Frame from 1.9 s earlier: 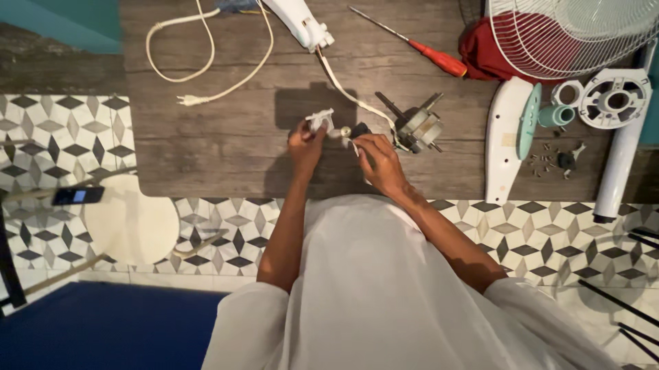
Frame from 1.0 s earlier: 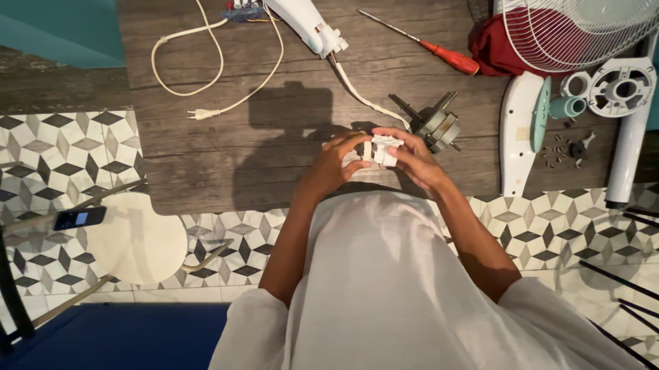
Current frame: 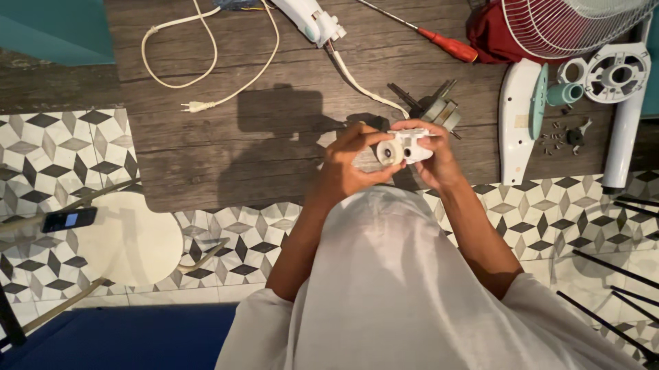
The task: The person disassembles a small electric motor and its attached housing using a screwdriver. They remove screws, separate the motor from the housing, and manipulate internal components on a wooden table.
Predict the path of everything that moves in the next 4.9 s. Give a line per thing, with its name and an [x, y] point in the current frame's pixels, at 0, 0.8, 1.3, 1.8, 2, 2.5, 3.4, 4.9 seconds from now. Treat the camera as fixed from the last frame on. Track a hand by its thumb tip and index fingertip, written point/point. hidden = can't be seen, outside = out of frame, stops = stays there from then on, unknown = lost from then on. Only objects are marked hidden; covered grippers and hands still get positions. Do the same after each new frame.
white plastic gearbox housing: [408, 147] [385, 125] [357, 123] [358, 128] [358, 128] [359, 125] [387, 136] [368, 149]
left hand: [395, 166]/[388, 136] [365, 141]/[356, 111] [335, 125]/[350, 112] [338, 128]/[351, 113] [339, 129]/[351, 114] [344, 130]/[355, 116] [376, 155]/[373, 133] [362, 177]/[349, 151]
right hand: [421, 140]/[394, 128] [415, 129]/[381, 113] [372, 144]/[371, 132] [372, 149]/[370, 134] [371, 149]/[370, 136] [373, 147]/[372, 135] [380, 145]/[373, 138] [380, 161]/[379, 154]

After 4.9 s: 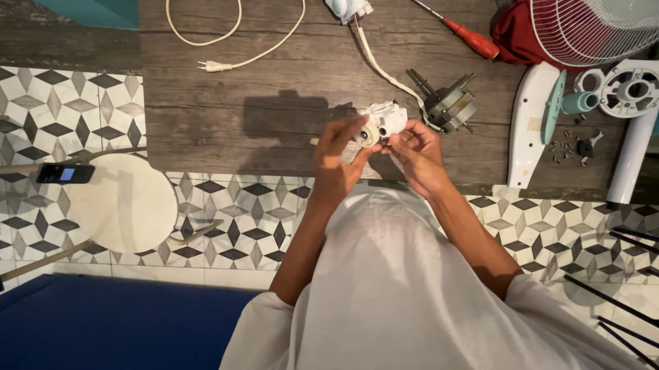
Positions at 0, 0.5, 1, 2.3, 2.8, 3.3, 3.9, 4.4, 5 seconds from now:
white plastic gearbox housing: [384, 120] [366, 133] [346, 137] [337, 88] [340, 77] [342, 77] [342, 74] [347, 81] [351, 81]
red-handled screwdriver: [450, 24] [450, 24] [450, 24] [453, 24] [475, 58] [456, 60] [480, 62] [487, 62] [488, 66]
left hand: [376, 147]/[367, 117] [366, 150]/[344, 110] [345, 145]/[346, 134] [332, 77]/[339, 82] [326, 60]/[340, 67] [325, 57]/[338, 66] [328, 54]/[340, 67] [337, 62]/[347, 73] [343, 60]/[349, 66]
right hand: [394, 136]/[394, 129] [380, 144]/[378, 137] [377, 133]/[372, 126] [480, 12]/[471, 26] [526, 93]/[515, 89] [485, 105]/[481, 96] [525, 113]/[517, 101] [537, 115]/[526, 104] [540, 112]/[528, 103]

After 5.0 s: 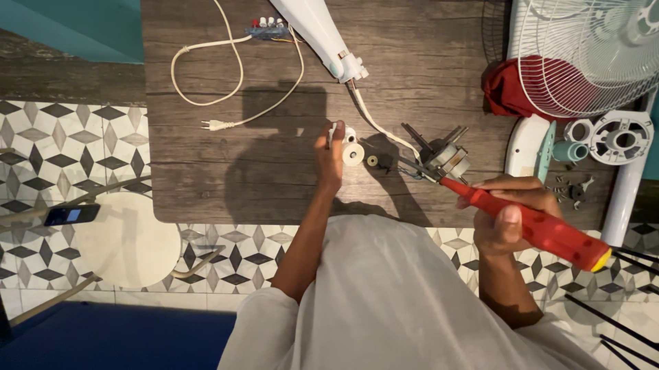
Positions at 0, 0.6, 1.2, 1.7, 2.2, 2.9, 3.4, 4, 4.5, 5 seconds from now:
white plastic gearbox housing: [347, 142] [358, 142] [363, 136] [362, 138] [370, 144] [375, 145] [375, 147] [382, 150] [390, 154] [390, 156]
red-handled screwdriver: [461, 189] [458, 187] [504, 217] [516, 247] [497, 236] [511, 249] [512, 253] [512, 264] [492, 273] [481, 268]
left hand: [340, 125]/[346, 127] [363, 126]/[362, 128] [369, 120]/[367, 121] [365, 125]/[366, 123] [379, 130]/[379, 132] [378, 129]/[382, 129] [379, 130]/[382, 132] [387, 133]/[391, 135] [390, 132]/[400, 137] [388, 132]/[402, 136]
right hand: [511, 214]/[503, 196] [409, 156]/[406, 149] [445, 145]/[419, 156] [448, 153]/[426, 168] [428, 149]/[412, 165] [447, 157]/[425, 172] [449, 162]/[427, 175] [459, 171]/[433, 181] [462, 200]/[440, 192] [444, 192]/[444, 198]

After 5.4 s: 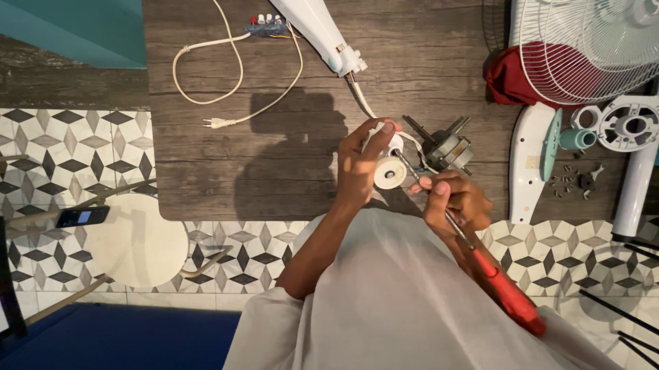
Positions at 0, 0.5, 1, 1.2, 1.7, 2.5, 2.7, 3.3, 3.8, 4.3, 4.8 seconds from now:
white plastic gearbox housing: [390, 153] [385, 159] [389, 151] [361, 140] [351, 157] [346, 142] stops
red-handled screwdriver: [482, 262] [488, 280] [491, 273] [521, 221] [444, 82] [449, 72] [453, 76] [447, 71] stops
small yellowish gear: hidden hidden hidden hidden hidden hidden hidden [450, 193] [508, 185] [552, 180] [553, 177]
left hand: [387, 127]/[397, 129] [395, 140]/[394, 134] [396, 132]/[396, 126] [367, 125]/[369, 122] [366, 161]/[345, 146] [368, 153]/[372, 143] [370, 156]/[374, 144] [455, 206]/[453, 185] [502, 189]/[494, 165] [415, 143]/[409, 143] [416, 145]/[413, 144]
right hand: [439, 180]/[445, 199] [436, 187]/[446, 212] [448, 184]/[447, 198] [449, 150]/[451, 172] [441, 106]/[445, 99] [463, 107]/[466, 101] [474, 119]/[474, 114] [464, 174]/[462, 170] [519, 192]/[514, 185] [549, 182]/[559, 174] [560, 177]/[563, 169]

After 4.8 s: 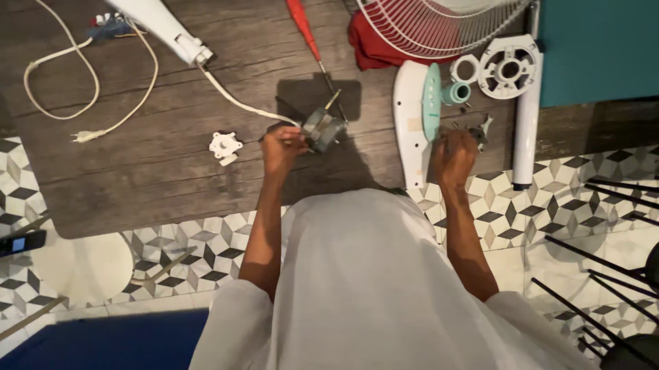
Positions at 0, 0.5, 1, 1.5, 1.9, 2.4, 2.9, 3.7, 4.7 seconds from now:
red-handled screwdriver: [316, 53] [316, 53] [293, 33] [298, 40] [347, 126] [367, 191] [383, 194] stops
grey metal fan motor: [323, 129] [323, 129] [323, 129] [323, 129] [323, 129] [320, 116] [326, 118] [329, 116] [326, 112]
left hand: [300, 133]/[299, 132] [301, 142]/[303, 137] [292, 137]/[293, 133] [296, 138]/[298, 132] [295, 136]/[295, 121] [316, 145]/[302, 124] [323, 143]/[312, 127] [323, 140]/[315, 125] [325, 142]/[313, 122]
right hand: [444, 142]/[444, 133] [322, 78]/[307, 58] [300, 51]/[284, 36] [302, 49]/[292, 18] [349, 125]/[347, 121] [366, 212]/[368, 192] [391, 217]/[384, 191] [395, 210]/[390, 186] [390, 212]/[384, 188]

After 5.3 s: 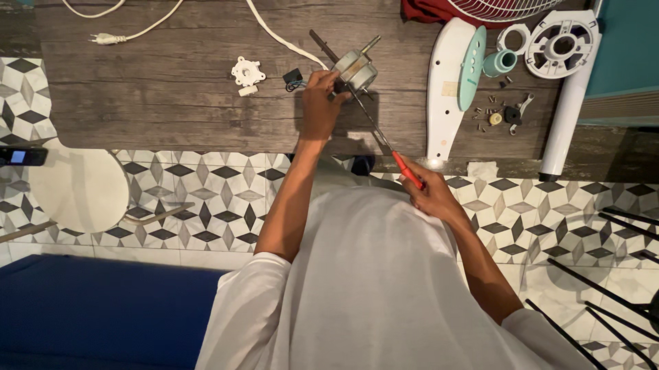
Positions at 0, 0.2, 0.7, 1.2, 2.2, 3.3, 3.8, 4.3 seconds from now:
red-handled screwdriver: [397, 157] [397, 158] [395, 158] [398, 155] [387, 162] [370, 158] [360, 159] [348, 161]
grey metal fan motor: [355, 70] [356, 70] [354, 70] [355, 70] [356, 77] [340, 76] stops
left hand: [350, 96]/[339, 70] [348, 94]/[339, 70] [347, 94]/[337, 69] [347, 96]/[339, 68] [350, 102]/[361, 50] [324, 102]/[341, 53] [359, 69]/[356, 63] [355, 57]/[353, 57]
right hand: [400, 180]/[399, 156] [400, 180]/[398, 156] [398, 182]/[397, 156] [408, 178]/[396, 160] [395, 189]/[401, 194] [374, 182]/[381, 191] [361, 182]/[367, 190] [345, 185]/[355, 197]

